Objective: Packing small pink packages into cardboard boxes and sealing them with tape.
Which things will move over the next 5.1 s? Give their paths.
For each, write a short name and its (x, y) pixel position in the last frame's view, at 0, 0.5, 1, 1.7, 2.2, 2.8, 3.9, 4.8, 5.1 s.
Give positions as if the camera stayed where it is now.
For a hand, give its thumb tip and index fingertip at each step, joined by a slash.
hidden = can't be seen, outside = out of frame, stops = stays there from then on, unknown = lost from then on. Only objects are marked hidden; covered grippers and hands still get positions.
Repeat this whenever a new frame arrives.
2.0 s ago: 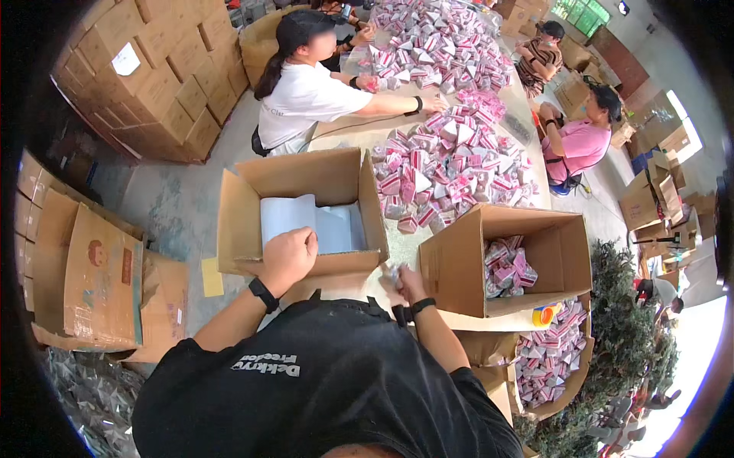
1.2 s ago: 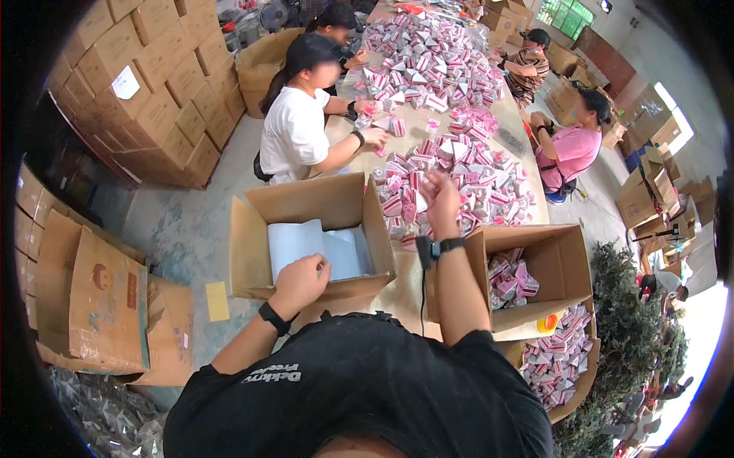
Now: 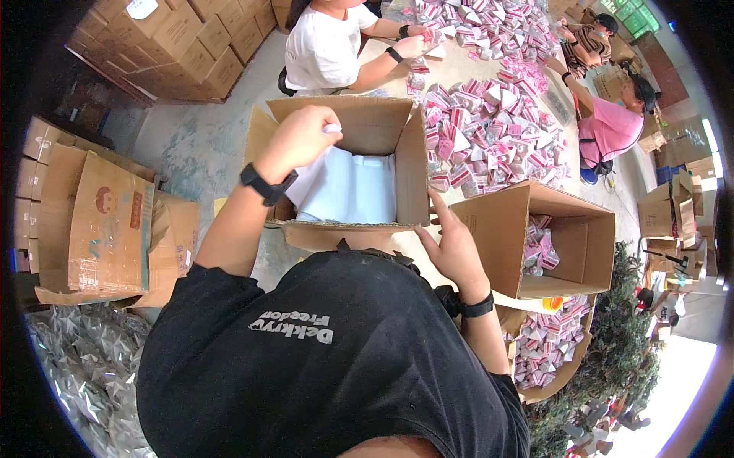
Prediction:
white liner sheet: (312, 177) (330, 202) (334, 161) (353, 156) (358, 175) (352, 194) (380, 213) (575, 293) (596, 343)
left hand: (335, 135)/(331, 129) (338, 159)/(339, 150) (305, 136)/(308, 121) (342, 161)/(351, 151) (356, 167)/(350, 168) (359, 188)/(351, 187) (358, 198)/(362, 183) (372, 235)/(387, 216) (372, 251)/(373, 235)
right hand: (421, 229)/(435, 189) (361, 236)/(387, 168) (352, 204)/(358, 202) (370, 197)/(377, 199) (363, 207)/(373, 196) (356, 211)/(371, 198) (421, 261)/(424, 239) (628, 327)/(637, 301) (618, 396)/(638, 352)

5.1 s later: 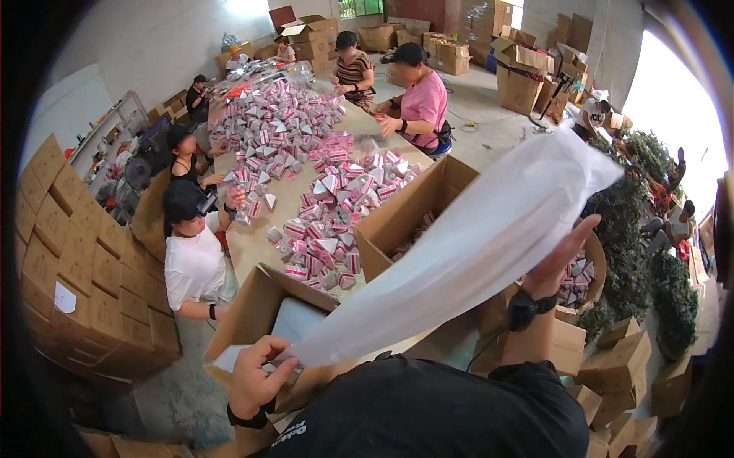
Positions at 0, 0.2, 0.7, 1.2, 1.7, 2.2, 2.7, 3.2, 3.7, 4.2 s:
open cardboard box of liner sheets: (273, 326) (273, 326) (273, 326) (273, 326) (302, 345) (306, 347) (458, 442) (312, 357) (288, 342) (312, 354)
white liner sheet: (464, 252) (476, 246) (519, 269) (537, 285) (537, 309) (520, 330) (510, 349) (504, 359) (519, 362) (533, 359)
left hand: (297, 361)/(290, 353) (337, 354)/(332, 343) (433, 340)/(428, 328) (377, 349)/(364, 329) (285, 408)/(280, 420) (267, 410)/(258, 403) outside/(424, 444) (331, 389)/(328, 395) (304, 378)/(312, 380) (510, 343)/(513, 349)
right hand: (590, 219)/(552, 186) (497, 287)/(477, 262) (528, 297)/(519, 292) (549, 326)/(542, 319) (555, 330)/(548, 326) (540, 331)/(533, 325) (535, 330)/(528, 326) (526, 333)/(519, 331) (543, 341)/(536, 333) (562, 352)/(551, 351)

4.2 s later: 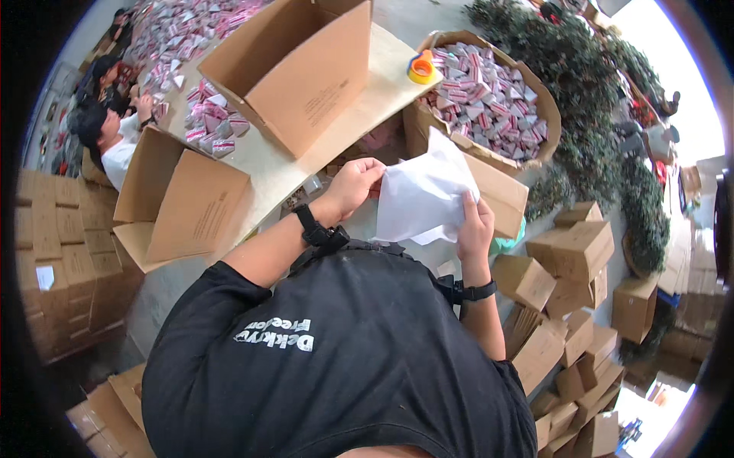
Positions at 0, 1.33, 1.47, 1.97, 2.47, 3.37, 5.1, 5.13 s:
white liner sheet: (424, 195) (436, 190) (435, 188) (429, 186) (446, 186) (551, 218) (534, 218) (534, 219)
left hand: (387, 169)/(393, 178) (413, 141)/(409, 156) (406, 133)/(402, 151) (397, 124)/(398, 143) (418, 97)/(434, 102) (422, 149)/(473, 150) (463, 112)/(480, 124) (462, 111)/(481, 123)
right hand: (467, 193)/(454, 189) (488, 200)/(474, 202) (498, 202)/(486, 200) (521, 193)/(515, 190) (520, 186)/(523, 162) (665, 262)/(670, 241) (585, 297)/(603, 279) (586, 298)/(603, 279)

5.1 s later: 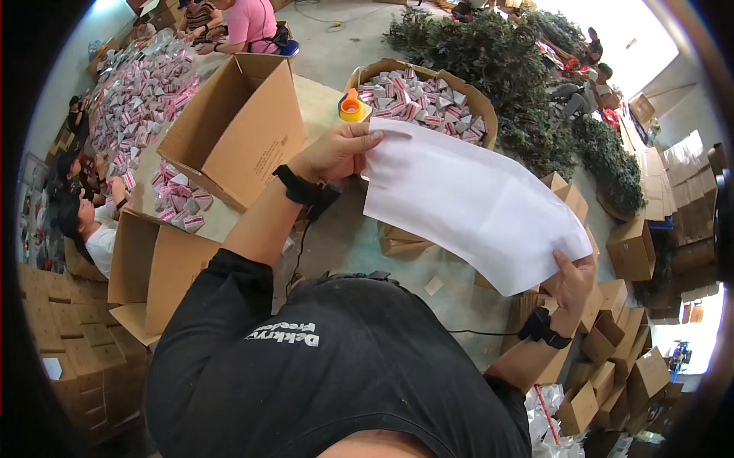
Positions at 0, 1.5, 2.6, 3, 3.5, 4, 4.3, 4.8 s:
white liner sheet: (473, 200) (420, 244) (219, 118) (215, 123) (247, 139) (249, 143) (240, 152) (247, 169)
left hand: (375, 132)/(397, 137) (352, 243)/(354, 241) (171, 161)/(147, 157) (186, 161)/(161, 160) (205, 127)/(192, 121) (249, 132)/(246, 135) (283, 130)/(269, 121) (285, 150)/(271, 131)
right hand: (558, 252)/(569, 229) (498, 254)/(499, 239) (276, 24)/(286, 28) (246, 98)/(253, 69) (263, 139)/(267, 124) (238, 85)/(246, 83) (250, 71)/(246, 72) (256, 70)/(244, 72)

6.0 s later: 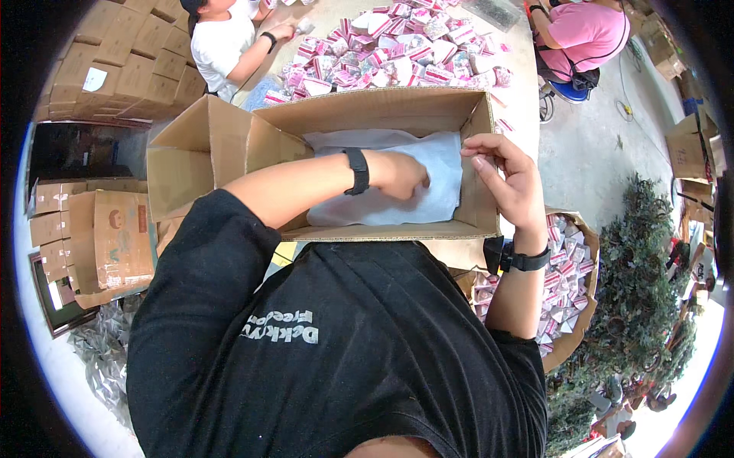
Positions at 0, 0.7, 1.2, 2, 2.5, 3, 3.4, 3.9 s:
open cardboard box of pink packages: (373, 166) (372, 170) (376, 180) (396, 184) (405, 174) (387, 170) (399, 164) (443, 161)
white liner sheet: (384, 183) (385, 175) (382, 174) (388, 181) (391, 173) (393, 187) (374, 193) (408, 159)
bunch of pink packages: hidden hidden hidden (380, 86) (332, 40) (389, 16) (455, 186) (457, 179)
left hand: (405, 197)/(421, 187) (432, 205)/(451, 178) (423, 108)/(430, 92) (369, 105)/(366, 87) (314, 33)/(316, 17) outside (466, 158)/(479, 143) (301, 33)/(302, 32)
right hand: (478, 161)/(470, 144) (478, 162)/(471, 148) (481, 185)/(477, 178) (528, 210)/(544, 170) (537, 198)/(545, 161) (513, 182)/(518, 144) (517, 181)/(521, 147) (565, 203)/(567, 176)

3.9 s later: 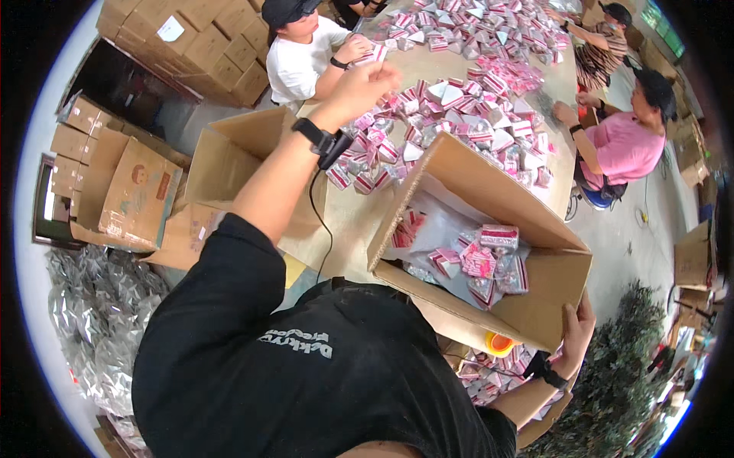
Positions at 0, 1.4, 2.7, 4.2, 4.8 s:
open cardboard box of pink packages: (479, 246) (455, 247) (456, 254) (451, 239) (449, 244)
white liner sheet: (447, 235) (432, 242) (448, 266) (441, 271) (457, 268)
bunch of pink packages: (484, 263) (471, 263) stops
bunch of pink packages: (365, 155) (301, 128) (405, 244) (408, 231) (423, 223)
bunch of pink packages: hidden (378, 111) (357, 121) (330, 120) (404, 234)
left hand: (400, 90)/(399, 89) (267, 103)/(263, 94) (353, 138)/(351, 135) (249, 41)/(287, 8) (383, 179)/(386, 159)
right hand: (569, 304)/(577, 282) (559, 278)/(565, 254) (562, 284)/(569, 264) (553, 277)/(563, 255) (542, 286)/(556, 260)

